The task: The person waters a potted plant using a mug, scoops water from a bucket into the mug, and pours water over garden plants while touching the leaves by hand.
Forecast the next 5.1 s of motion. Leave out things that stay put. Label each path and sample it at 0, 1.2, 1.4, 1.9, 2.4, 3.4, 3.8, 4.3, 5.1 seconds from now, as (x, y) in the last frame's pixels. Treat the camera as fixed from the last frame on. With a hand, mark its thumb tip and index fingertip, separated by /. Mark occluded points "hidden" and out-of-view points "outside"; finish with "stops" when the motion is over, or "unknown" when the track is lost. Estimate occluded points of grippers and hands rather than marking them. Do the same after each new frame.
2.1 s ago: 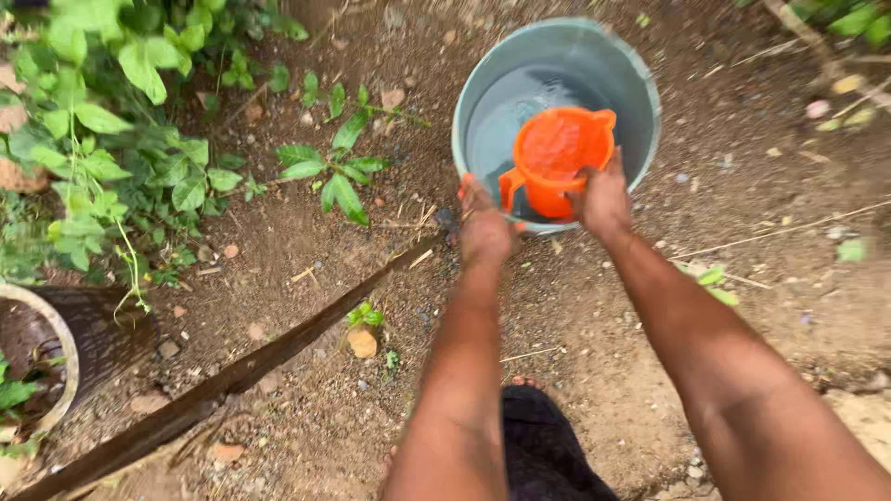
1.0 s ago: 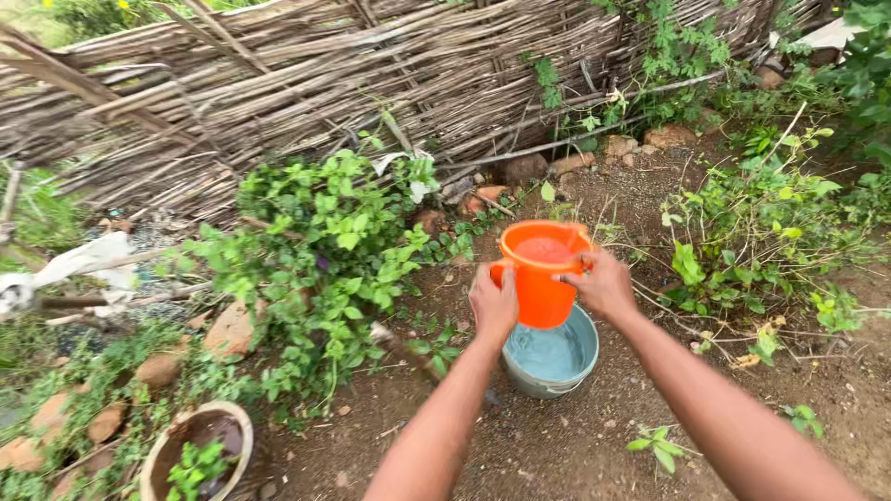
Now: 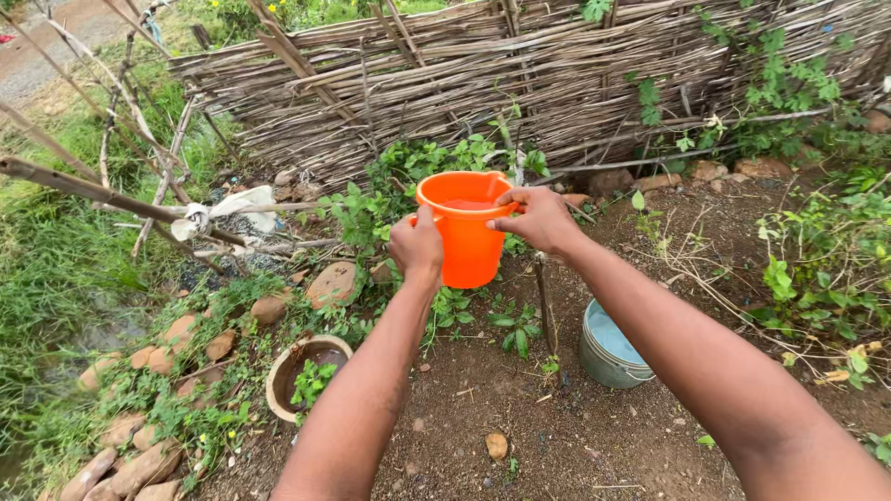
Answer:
orange plastic mug: (465, 228) (394, 171) (378, 162) (333, 149) (316, 143) (357, 136) (357, 137) (355, 133) (377, 129)
left hand: (424, 205)/(431, 222) (352, 145)/(360, 168) (339, 136)/(344, 158) (294, 129)/(306, 151) (276, 129)/(291, 149) (325, 133)/(332, 150) (327, 136)/(334, 152) (325, 134)/(332, 149) (348, 131)/(353, 143)
right hand: (492, 227)/(499, 208) (458, 147)/(464, 140) (438, 145)/(443, 133) (419, 154)/(427, 142) (398, 154)/(402, 142) (415, 182)/(409, 177) (396, 185)/(385, 175) (401, 199)/(396, 192) (446, 151)/(447, 151)

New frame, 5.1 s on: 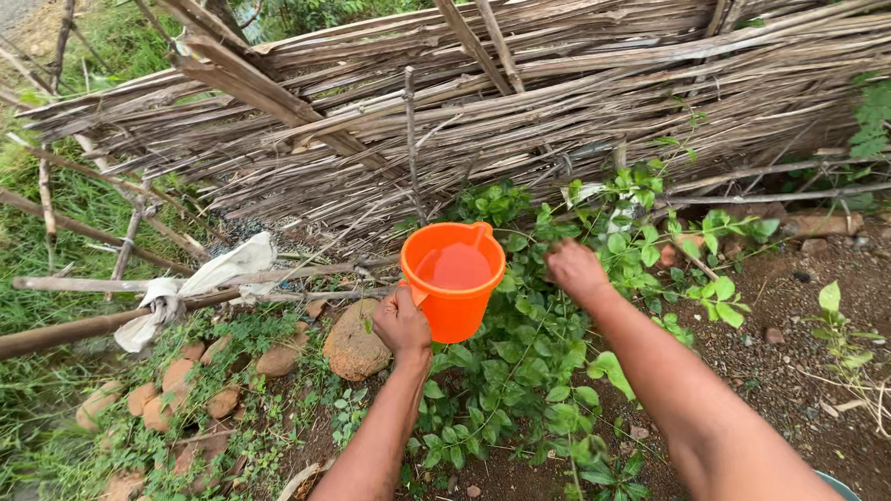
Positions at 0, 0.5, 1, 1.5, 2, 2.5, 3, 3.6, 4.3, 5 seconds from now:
orange plastic mug: (452, 280) (470, 273) (467, 266) (462, 273) (463, 312) (458, 312) (454, 314) (457, 312) (469, 311) (471, 307)
left hand: (400, 286)/(410, 308) (418, 274)/(427, 290) (415, 267)/(420, 294) (404, 268)/(413, 296) (395, 287)/(397, 321) (382, 310)/(384, 348) (382, 303)/(388, 340) (387, 300)/(395, 328) (412, 292)/(418, 326) (421, 281)/(422, 324)
right hand: (552, 269)/(552, 265) (597, 241)/(597, 245) (574, 220)/(574, 220) (551, 266)/(553, 264) (537, 242)/(535, 251) (532, 248)/(528, 260) (525, 253)/(510, 270) (519, 254)/(505, 273) (522, 235)/(501, 245) (527, 225)/(510, 239)

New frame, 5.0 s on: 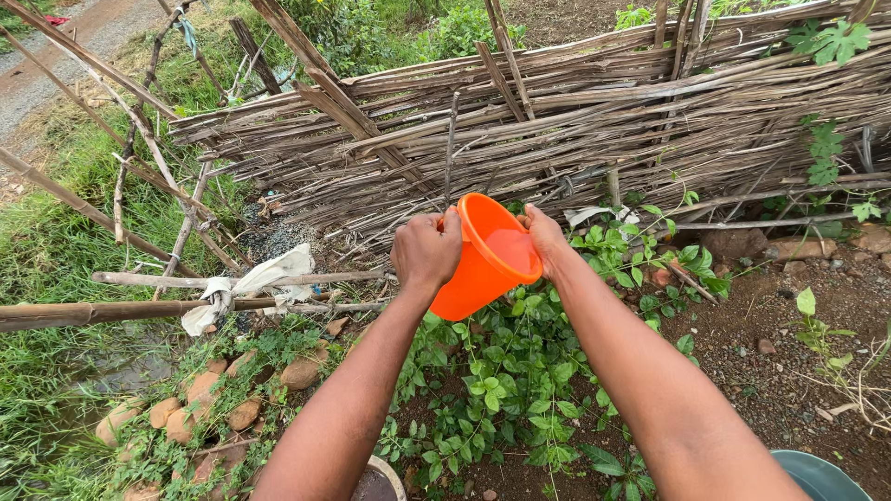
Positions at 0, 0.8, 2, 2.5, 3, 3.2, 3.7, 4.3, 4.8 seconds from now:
orange plastic mug: (486, 257) (503, 249) (511, 243) (509, 248) (511, 248) (511, 247) (509, 243) (501, 223) (501, 225)
left hand: (451, 208)/(450, 246) (475, 194)/(469, 223) (488, 191)/(480, 219) (492, 193)/(484, 217) (493, 196)/(488, 217) (493, 196)/(486, 217) (489, 189)/(482, 213) (471, 162)/(466, 193) (474, 162)/(470, 189)
right hand: (530, 205)/(516, 218) (548, 197)/(534, 210) (558, 197)/(537, 212) (556, 201)/(531, 217) (557, 202)/(533, 219) (557, 201)/(534, 218) (552, 197)/(522, 215) (558, 170)/(521, 190) (563, 188)/(528, 204)

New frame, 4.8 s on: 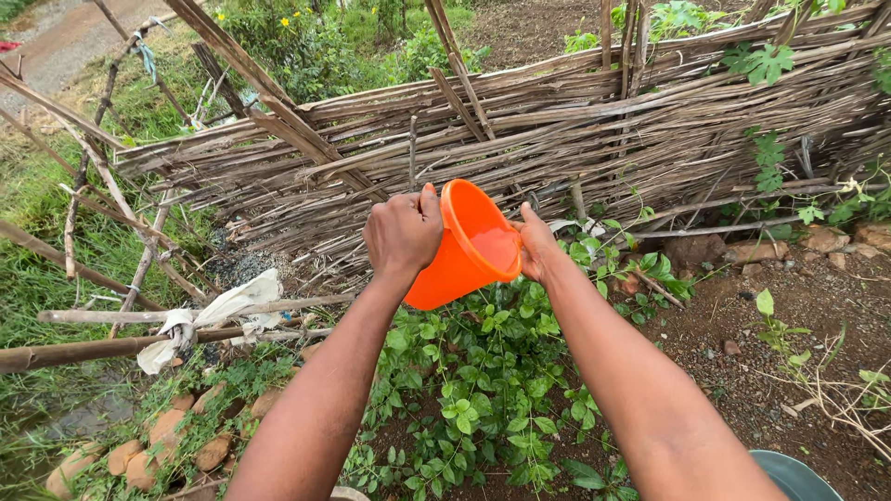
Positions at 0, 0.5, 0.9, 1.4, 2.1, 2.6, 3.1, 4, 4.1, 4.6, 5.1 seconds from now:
orange plastic mug: (465, 245) (463, 252) (457, 259) (455, 263) stops
left hand: (430, 186)/(428, 212) (428, 193)/(426, 223) (422, 201)/(420, 228) (421, 207)/(421, 238) stops
right hand: (526, 204)/(494, 221) (522, 222)/(486, 236) (515, 228)/(486, 241) (515, 233)/(490, 244) (514, 236)/(492, 247) (513, 237)/(489, 249) (513, 239)/(489, 249) stops

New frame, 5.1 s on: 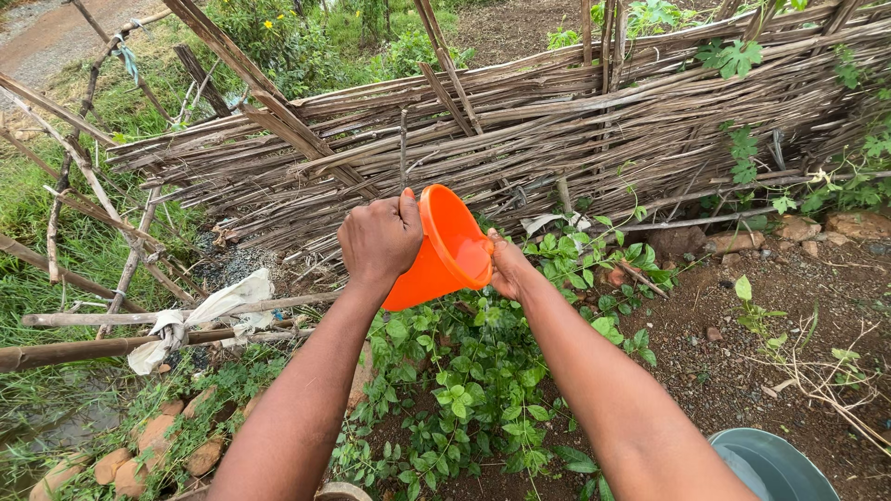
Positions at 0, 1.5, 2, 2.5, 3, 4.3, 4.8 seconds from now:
orange plastic mug: (439, 249) (434, 248) (451, 239) (481, 223) (489, 221) (507, 229) (562, 196)
left hand: (408, 189)/(410, 214) (394, 211)/(409, 238) (456, 220)/(462, 222) (447, 255)/(452, 248) (468, 325)/(444, 290) (479, 300)/(453, 278) (503, 298)/(491, 258)
right hand: (492, 229)/(473, 237) (488, 219)/(487, 209) (450, 211)/(457, 226) (489, 202)/(493, 211) (511, 204)/(514, 221) (537, 208)/(548, 228) (596, 173)/(606, 192)

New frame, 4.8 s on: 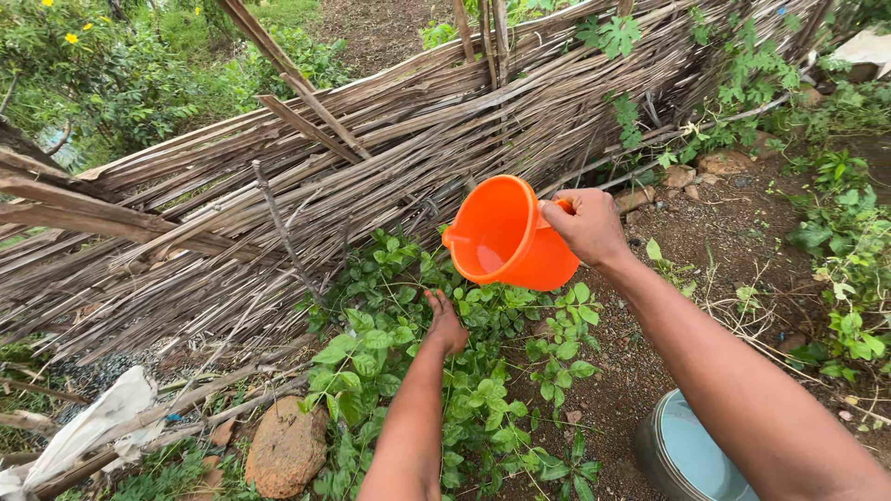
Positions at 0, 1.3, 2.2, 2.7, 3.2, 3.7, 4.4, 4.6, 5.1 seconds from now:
orange plastic mug: (511, 235) (520, 216) stops
left hand: (459, 333)/(434, 291) (444, 328)/(445, 279) (448, 327)/(448, 274) (447, 327)/(447, 271) (449, 310)/(446, 271) stops
right hand: (544, 205)/(557, 221) (537, 172)/(560, 192) (534, 172)/(554, 186) (531, 169)/(542, 177) (532, 164)/(546, 174) (527, 163)/(545, 177) (525, 160)/(539, 169) stops

